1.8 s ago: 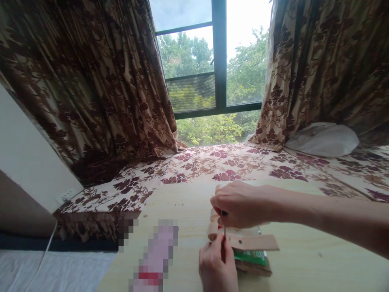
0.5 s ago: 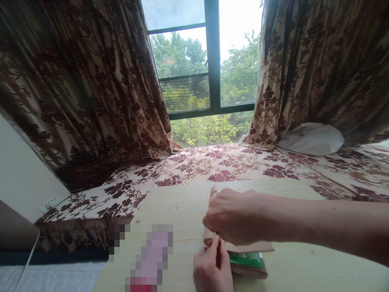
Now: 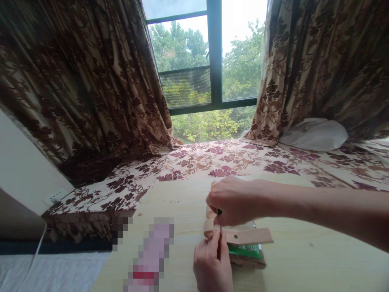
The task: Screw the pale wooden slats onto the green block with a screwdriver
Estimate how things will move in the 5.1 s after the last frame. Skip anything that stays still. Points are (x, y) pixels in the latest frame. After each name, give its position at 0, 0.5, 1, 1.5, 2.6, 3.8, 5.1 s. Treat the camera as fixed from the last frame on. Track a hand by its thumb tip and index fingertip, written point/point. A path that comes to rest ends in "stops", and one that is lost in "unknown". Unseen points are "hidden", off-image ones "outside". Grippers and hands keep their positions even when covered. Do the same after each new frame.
black and red screwdriver: (219, 213) (215, 223) hidden hidden (219, 225) (217, 224) (224, 218)
left hand: (220, 237)/(219, 230) (218, 236)/(220, 229) (216, 238)/(223, 239) (216, 237)/(224, 243) (219, 235)/(220, 228) stops
right hand: (223, 220)/(223, 216) (228, 224)/(230, 224) (224, 226)/(227, 228) (228, 226)/(229, 232) (227, 221)/(226, 225) (226, 221)/(226, 223) (228, 221)/(230, 221)

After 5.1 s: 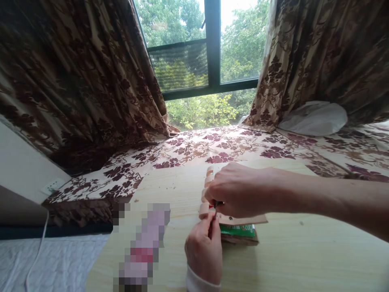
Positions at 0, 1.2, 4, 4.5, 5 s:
black and red screwdriver: (217, 204) (223, 198) (204, 204) (203, 203) hidden
right hand: (221, 206)/(223, 206) (230, 201)/(232, 202) (208, 207)/(211, 210) (207, 208)/(211, 212) (217, 209)/(216, 217)

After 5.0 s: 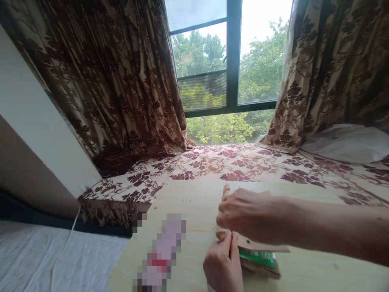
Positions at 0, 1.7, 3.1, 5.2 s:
left hand: (228, 236)/(231, 234) (222, 242)/(231, 246) (228, 234)/(231, 232) (228, 236)/(231, 233)

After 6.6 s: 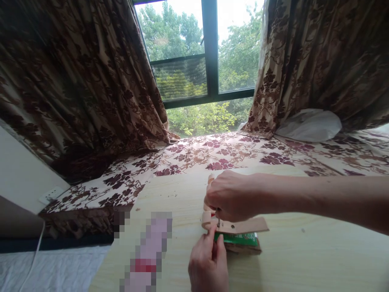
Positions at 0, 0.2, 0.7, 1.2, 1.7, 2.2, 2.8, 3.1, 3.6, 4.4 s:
black and red screwdriver: (217, 213) (218, 215) (218, 216) (216, 215) (217, 214) (216, 214) (210, 209) (210, 206) (217, 216) (214, 208)
left hand: (218, 239)/(215, 225) (217, 230)/(215, 223) (214, 225)/(215, 220) (214, 224)/(214, 221) (213, 225)/(215, 220) (214, 225)/(215, 221) (217, 227)/(215, 222) (216, 230)/(214, 224) (216, 230)/(217, 231) (216, 228)/(217, 235)
right hand: (221, 213)/(222, 210) (220, 210)/(222, 210) (225, 210)/(223, 214) (221, 212)/(220, 212) (221, 214)/(218, 219) (219, 217)/(218, 217) (210, 215)/(211, 210) (208, 213)/(208, 209) (219, 223)/(224, 222) (217, 221)/(223, 215)

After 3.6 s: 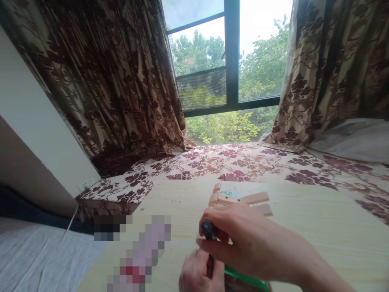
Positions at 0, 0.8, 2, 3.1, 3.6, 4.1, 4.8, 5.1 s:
black and red screwdriver: (209, 231) (208, 221) (214, 215) (216, 218) (213, 215) (215, 205) (218, 199) (216, 201)
pale wooden slat assembly: (247, 204) (247, 204) (247, 204) (247, 204) (247, 204) (241, 240) (242, 234) (239, 235)
green block with white lettering: (245, 281) (245, 281) (245, 281) (245, 281) (245, 281) (240, 265) (239, 258) (238, 261)
left hand: (212, 251)/(215, 252) (213, 248)/(214, 256) (215, 247)/(214, 239) (217, 248)/(215, 239) (217, 250)/(215, 238) (218, 253)/(213, 235) (214, 224)/(214, 218) (212, 227)/(214, 218)
right hand: (209, 241)/(216, 242) (208, 238)/(218, 232) (213, 228)/(220, 229) (214, 229)/(214, 229) (209, 228)/(221, 229) (209, 212)/(224, 214) (213, 203)/(225, 208) (211, 205)/(222, 209)

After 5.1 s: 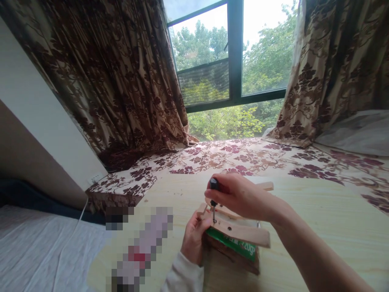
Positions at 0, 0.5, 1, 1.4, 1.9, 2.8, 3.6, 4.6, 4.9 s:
black and red screwdriver: (214, 191) (215, 192) (213, 191) (212, 193) (211, 191) (212, 189) (210, 191) (206, 178) (208, 176)
pale wooden slat assembly: (236, 223) (238, 226) (239, 225) (239, 226) (238, 225) (238, 223) (238, 223) (229, 216) (230, 213)
green block with white lettering: (234, 246) (235, 246) (240, 247) (240, 248) (240, 247) (240, 247) (239, 244) (221, 233) (221, 230)
left hand: (211, 216)/(214, 208) (204, 220)/(201, 220) (218, 222)/(218, 217) (217, 220)/(219, 219) (217, 220)/(218, 218) (218, 220)/(219, 218) (216, 217)/(218, 214) (211, 201)/(211, 202) (211, 201)/(210, 201)
right hand: (209, 194)/(219, 198) (210, 196)/(222, 200) (208, 196)/(222, 199) (210, 201)/(220, 204) (206, 199)/(220, 202) (207, 197)/(220, 199) (207, 199)/(218, 201) (202, 182)/(206, 184) (204, 181)/(209, 181)

